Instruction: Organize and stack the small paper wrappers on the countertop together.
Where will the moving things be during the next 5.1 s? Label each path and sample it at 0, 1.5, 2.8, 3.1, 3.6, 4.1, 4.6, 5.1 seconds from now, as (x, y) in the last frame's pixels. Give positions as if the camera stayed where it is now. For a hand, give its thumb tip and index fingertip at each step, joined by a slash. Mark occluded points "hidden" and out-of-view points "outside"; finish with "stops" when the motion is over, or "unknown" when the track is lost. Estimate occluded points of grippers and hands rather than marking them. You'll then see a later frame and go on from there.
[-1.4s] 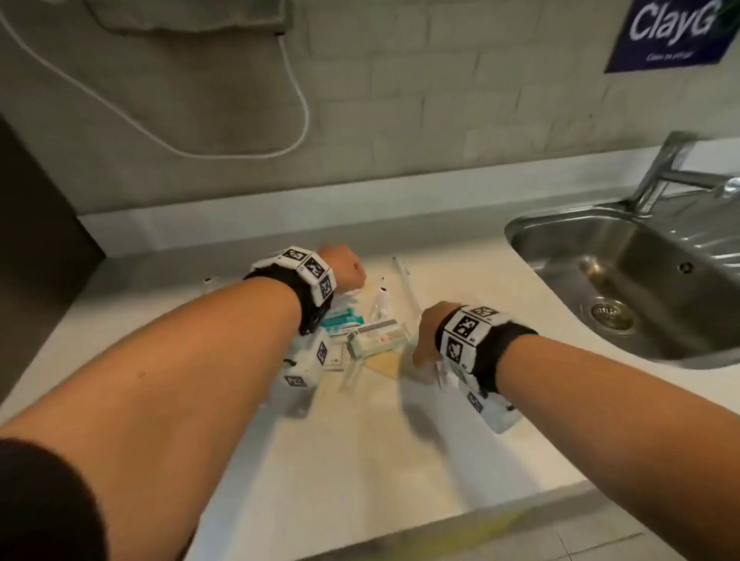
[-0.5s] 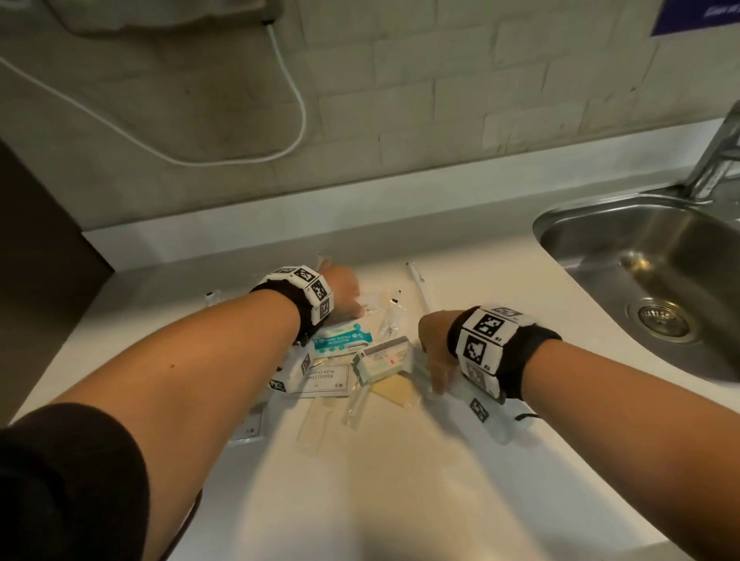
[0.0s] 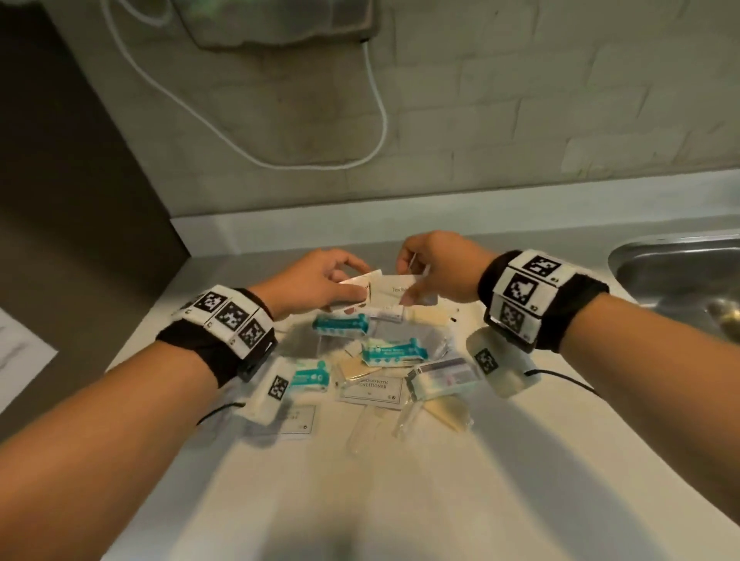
stack of small white paper wrappers: (372, 289) (254, 284) (210, 311) (220, 316) (250, 307) (261, 309) (195, 355) (183, 381)
small white paper wrapper: hidden hidden (262, 376) (267, 374) (257, 311) hidden hidden hidden
left hand: (368, 295)/(372, 276) (242, 276)/(255, 270) (195, 308)/(209, 299) (208, 312)/(222, 300) (235, 290)/(255, 285) (256, 309)/(266, 300) (191, 358)/(196, 350) (167, 400)/(187, 378)
right hand: (402, 303)/(402, 275) (335, 330)/(353, 307) (271, 380)/(269, 361) (280, 364)/(279, 357) (268, 325)/(272, 296) (262, 329)/(270, 276) (210, 366)/(217, 357) (196, 386)/(194, 376)

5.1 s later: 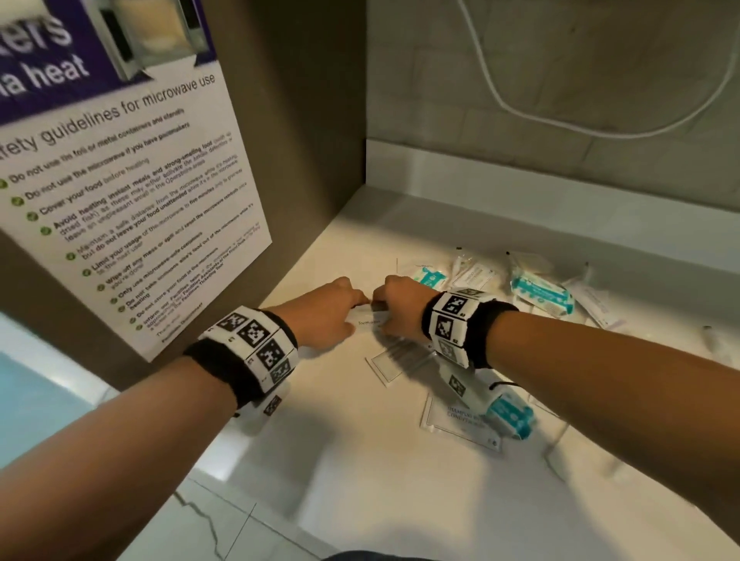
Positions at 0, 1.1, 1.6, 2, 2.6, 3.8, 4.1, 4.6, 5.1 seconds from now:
stack of small white paper wrappers: (368, 312) (372, 313) (373, 248) (366, 248) (364, 259) hidden hidden (366, 260) (366, 260)
left hand: (351, 325)/(367, 310) (349, 311)/(356, 297) (354, 242)/(355, 223) (353, 239)/(353, 231) (351, 242)/(349, 239) unknown
right hand: (381, 323)/(377, 311) (394, 321)/(390, 306) (394, 259)/(400, 240) (380, 256)/(384, 252) (379, 262)/(381, 262) unknown

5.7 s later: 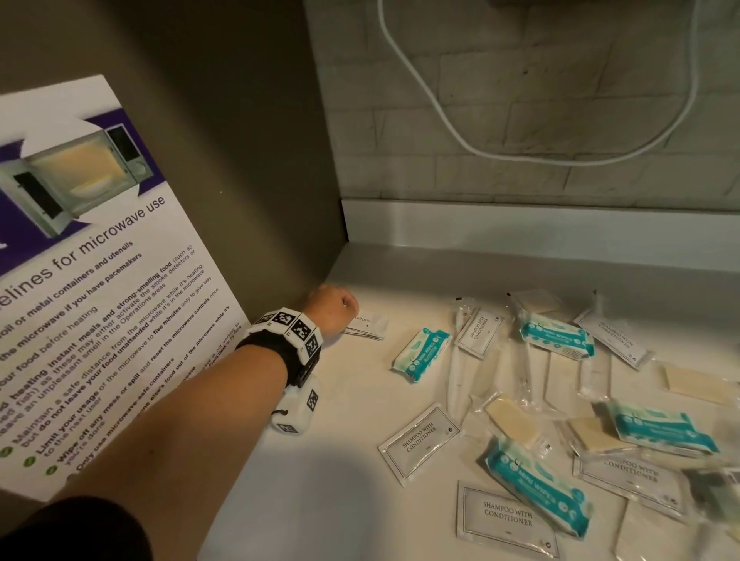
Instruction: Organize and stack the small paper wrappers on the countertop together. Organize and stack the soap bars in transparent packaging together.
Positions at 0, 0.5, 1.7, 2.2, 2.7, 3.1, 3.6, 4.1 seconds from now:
stack of clear-wrapped soap bars: (512, 421) (512, 421) (512, 421) (512, 421) (512, 421) (515, 420) (601, 347) hidden
clear-wrapped soap bar: (595, 434) (595, 434) (595, 434) (595, 434) (595, 434) (662, 425) outside hidden
clear-wrapped soap bar: (696, 384) (696, 384) (696, 384) (696, 384) (696, 384) (701, 388) (708, 393) (715, 399)
clear-wrapped soap bar: hidden hidden hidden outside outside outside outside (721, 531)

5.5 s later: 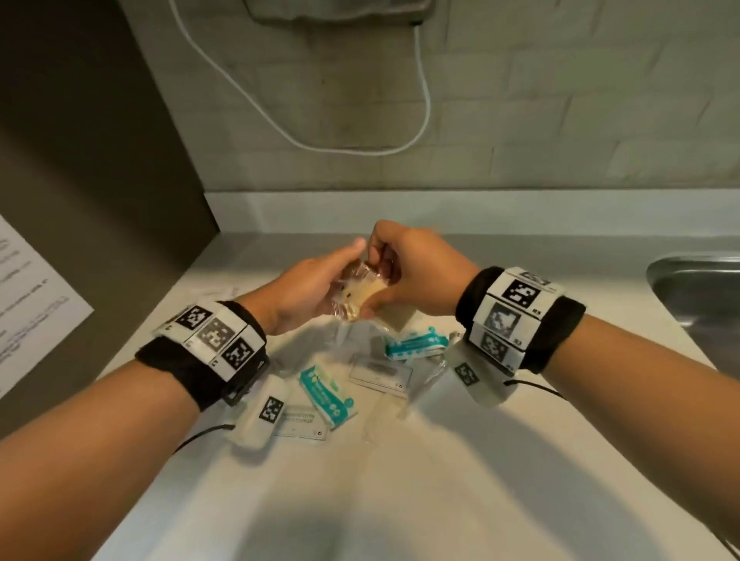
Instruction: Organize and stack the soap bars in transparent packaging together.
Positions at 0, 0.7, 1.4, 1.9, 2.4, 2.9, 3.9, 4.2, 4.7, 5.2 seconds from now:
stack of clear-wrapped soap bars: (360, 295) (296, 283) (273, 287) (185, 347) (161, 353) (173, 355) (177, 352) (175, 350) (179, 353) (180, 344)
clear-wrapped soap bar: (364, 267) (364, 267) (329, 255) hidden hidden hidden hidden hidden hidden hidden
left hand: (368, 248)/(388, 270) (293, 269)/(308, 260) (268, 275)/(282, 266) (188, 323)/(213, 316) (158, 368)/(182, 330) (164, 368)/(178, 344) (181, 367)/(190, 326) (176, 362)/(187, 343) (178, 366)/(188, 337) (180, 353)/(177, 336)
right hand: (361, 317)/(374, 265) (368, 250)/(359, 246) (331, 264)/(332, 254) (203, 356)/(223, 321) (176, 369)/(190, 328) (184, 357)/(197, 338) (193, 370)/(200, 338) (185, 372)/(194, 344) (195, 372)/(202, 342) (201, 359)/(208, 329)

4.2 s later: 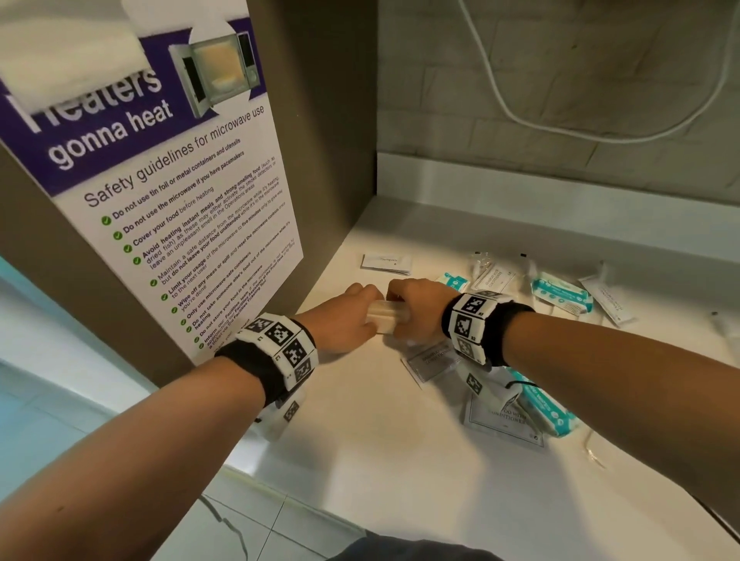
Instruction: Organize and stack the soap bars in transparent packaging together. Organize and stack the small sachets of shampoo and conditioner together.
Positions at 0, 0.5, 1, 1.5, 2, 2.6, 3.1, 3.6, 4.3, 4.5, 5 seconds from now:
stack of clear-wrapped soap bars: (386, 315) (387, 318) (387, 309) (376, 296) (368, 286) (368, 287) (376, 288) stops
stack of shampoo and conditioner sachets: (428, 362) (428, 362) (428, 362) (428, 362) (428, 362) (428, 362) (428, 362) (436, 359) (439, 345) (453, 371) (479, 420)
shampoo and conditioner sachet: (493, 278) (493, 278) (493, 278) (493, 278) (493, 278) (493, 278) (492, 282) (490, 286) (494, 277) (505, 285) (585, 386)
shampoo and conditioner sachet: (590, 390) (590, 390) (590, 390) (590, 390) (590, 390) (590, 390) (590, 390) (590, 390) (590, 390) (590, 390) (606, 403)
left hand: (373, 325)/(378, 307) (374, 329)/(380, 301) (374, 315)/(368, 298) (366, 295)/(352, 277) (361, 281)/(346, 265) (359, 280)/(344, 268) (392, 269)/(387, 252) (452, 364)/(436, 336) (457, 344)/(461, 322) (479, 374)/(485, 351) (506, 440)/(501, 385)
right hand: (387, 338)/(391, 311) (390, 339)/(393, 310) (395, 327)/(398, 297) (376, 304)/(394, 283) (372, 287)/(394, 277) (372, 287)/(389, 279) (432, 263)/(432, 263) (499, 291)/(479, 274) (508, 290)/(503, 273) (521, 301)/(519, 279) (593, 405)/(581, 366)

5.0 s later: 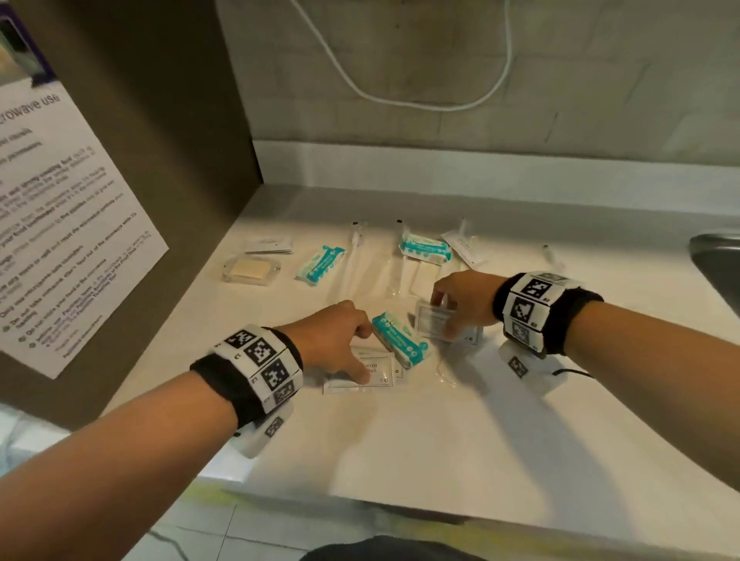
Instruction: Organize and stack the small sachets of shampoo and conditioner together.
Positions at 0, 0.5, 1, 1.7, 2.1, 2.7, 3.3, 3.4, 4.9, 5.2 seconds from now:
stack of shampoo and conditioner sachets: (361, 370) (365, 372) (374, 300) (430, 223) (408, 234) (347, 366) (366, 357) (367, 363) (374, 356) (375, 359)
shampoo and conditioner sachet: (387, 372) (358, 380) hidden hidden hidden hidden hidden hidden hidden hidden
shampoo and conditioner sachet: (437, 320) (432, 324) (449, 271) (458, 250) (462, 239) hidden hidden hidden hidden hidden
left hand: (371, 378)/(371, 334) (373, 381)/(366, 347) (381, 304)/(380, 277) (423, 228)/(424, 215) (402, 233)/(405, 227) (356, 340)/(362, 330) (375, 374)/(386, 337) (371, 372)/(387, 337) (357, 365)/(364, 337) (354, 370)/(358, 344)
right hand: (441, 334)/(435, 305) (433, 342)/(443, 314) (457, 292)/(461, 264) (455, 257)/(467, 242) (467, 259)/(466, 236) (364, 371)/(347, 329) (362, 369)/(377, 330) (368, 388)/(382, 332) (397, 367)/(388, 345) (391, 375)/(395, 350)

